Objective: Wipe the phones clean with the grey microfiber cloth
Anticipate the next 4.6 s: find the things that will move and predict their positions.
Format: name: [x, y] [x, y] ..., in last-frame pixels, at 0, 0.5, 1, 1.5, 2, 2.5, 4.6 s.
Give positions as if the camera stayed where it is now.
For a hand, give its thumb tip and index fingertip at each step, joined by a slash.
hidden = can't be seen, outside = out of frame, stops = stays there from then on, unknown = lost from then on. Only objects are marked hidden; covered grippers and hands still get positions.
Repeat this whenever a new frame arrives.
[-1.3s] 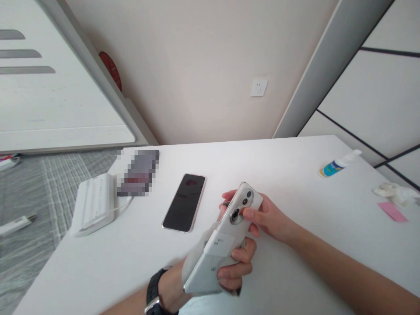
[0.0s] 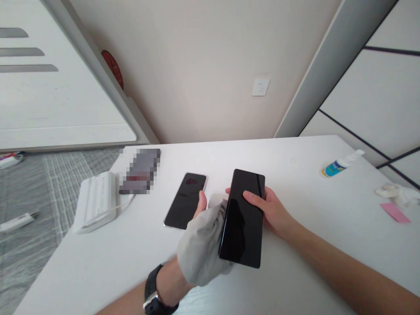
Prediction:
white-backed phone: [243, 217] [239, 226] [247, 210] [249, 205] [249, 210] [247, 211] [244, 187]
grey microfiber cloth: [203, 244] [202, 235] [224, 239] [249, 243] [246, 245] [244, 243] [223, 209]
left hand: [206, 191]/[238, 196] [215, 191]/[236, 206] unknown
right hand: [242, 192]/[234, 187] [236, 203]/[234, 202] [244, 189]/[243, 189] [246, 188]/[244, 191] [255, 184]/[242, 193] [254, 185]/[240, 197] [263, 174]/[259, 179]

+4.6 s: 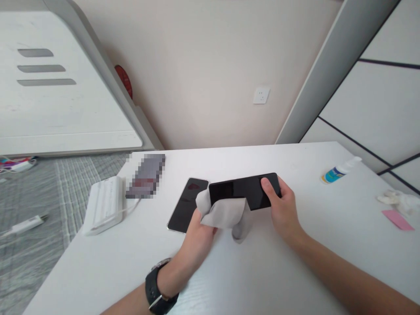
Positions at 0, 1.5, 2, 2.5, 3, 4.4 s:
white-backed phone: [245, 192] [241, 194] [240, 198] [253, 194] [257, 197] [259, 197]
grey microfiber cloth: [224, 213] [217, 202] [213, 201] [181, 186] [161, 242] hidden
left hand: [228, 204]/[228, 202] [208, 192]/[216, 188] [208, 191]/[215, 189] [173, 185]/[182, 183] [152, 250]/[169, 226] unknown
right hand: [263, 179]/[260, 185] [240, 212]/[237, 177] [239, 213]/[238, 186] [264, 209]/[266, 188] [268, 214]/[274, 191] [265, 212]/[276, 199]

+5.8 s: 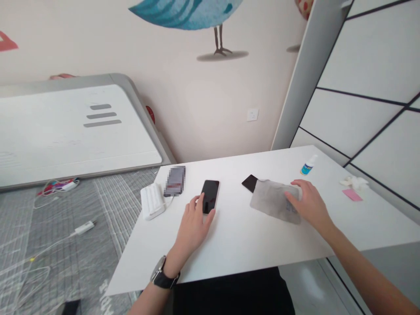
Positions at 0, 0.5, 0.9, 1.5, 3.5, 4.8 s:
lavender phone: [209, 196] [224, 195] [223, 197] [222, 201] [217, 195] [220, 215]
clear phone case: [209, 196] [225, 196] [225, 199] [224, 205] [234, 204] [215, 178]
left hand: [214, 209]/[206, 194] [215, 210]/[218, 185] [212, 207]/[221, 187] [214, 203]/[222, 188] [227, 213]/[223, 183] [228, 208]/[228, 203]
right hand: [285, 191]/[290, 186] [245, 181]/[242, 180] [233, 188]/[228, 191] [235, 198]/[228, 196] [240, 202]/[232, 193] [259, 186]/[255, 179]

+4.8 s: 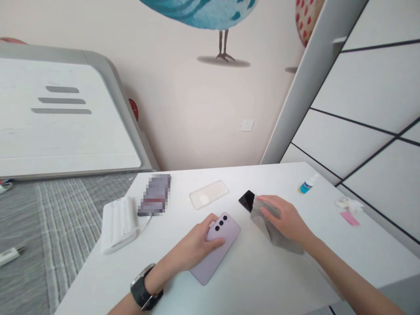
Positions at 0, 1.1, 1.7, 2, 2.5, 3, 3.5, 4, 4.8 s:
lavender phone: [216, 248] [217, 263] [219, 256] [217, 261] [229, 228] [214, 267] [216, 272] [234, 231] [230, 229]
grey microfiber cloth: [271, 224] [232, 234] [230, 226] [233, 233] [224, 256] [232, 241] [231, 241] [224, 268] [223, 260]
left hand: [226, 237]/[224, 229] [224, 278]/[199, 241] [225, 279]/[198, 241] [225, 279]/[199, 240] [217, 281]/[198, 242] [217, 284]/[199, 242] [215, 291]/[199, 244] [218, 294]/[198, 246] [213, 289]/[199, 243]
right hand: [262, 208]/[256, 198] [220, 295]/[217, 238] [219, 309]/[217, 239] outside/[217, 240] outside/[209, 254] [225, 313]/[219, 243] [227, 296]/[219, 246] [221, 299]/[211, 255] outside/[212, 254]

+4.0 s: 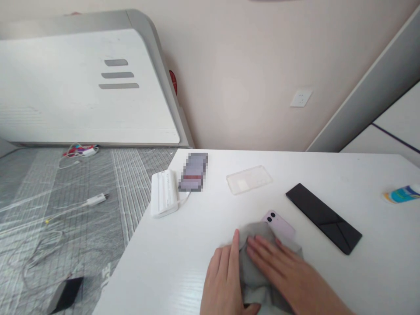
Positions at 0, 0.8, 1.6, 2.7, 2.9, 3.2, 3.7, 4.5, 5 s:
lavender phone: [278, 226] [273, 223] [273, 217] [273, 219] [255, 257] [254, 268] [255, 269] [280, 220] [275, 225]
grey microfiber cloth: [264, 262] [264, 254] [264, 253] [268, 252] [274, 228] [268, 242] [268, 237] [263, 257] [259, 253]
left hand: [253, 282]/[237, 233] [249, 278]/[238, 230] [250, 274]/[239, 229] [255, 277]/[239, 229] [255, 276]/[239, 228] [255, 276]/[239, 229] stops
right hand: [258, 291]/[250, 246] outside/[251, 245] outside/[255, 242] outside/[260, 244] outside/[259, 234] outside/[251, 238] [267, 314]/[256, 234] outside/[254, 240] outside/[253, 241]

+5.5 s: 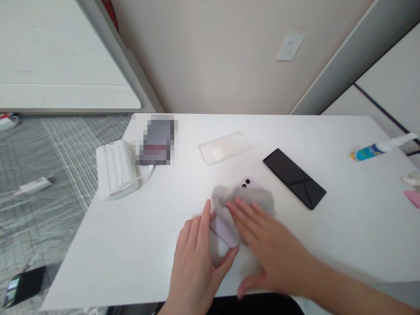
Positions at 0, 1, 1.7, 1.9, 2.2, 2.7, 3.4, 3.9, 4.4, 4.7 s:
lavender phone: [226, 228] [249, 182] [226, 234] [247, 178] [228, 234] [228, 237] [225, 226] [227, 230] [249, 187] [247, 180]
grey microfiber cloth: [243, 210] [244, 219] [242, 208] [236, 218] [243, 205] [238, 210] [244, 199] [246, 202] [238, 222] [242, 216]
right hand: [241, 290]/[230, 211] [250, 276]/[240, 211] [238, 254]/[231, 206] [239, 256]/[233, 209] [242, 246]/[238, 196] [239, 259]/[229, 201] [237, 272]/[228, 206] [242, 264]/[239, 199] [248, 295]/[232, 218] [244, 258]/[238, 212]

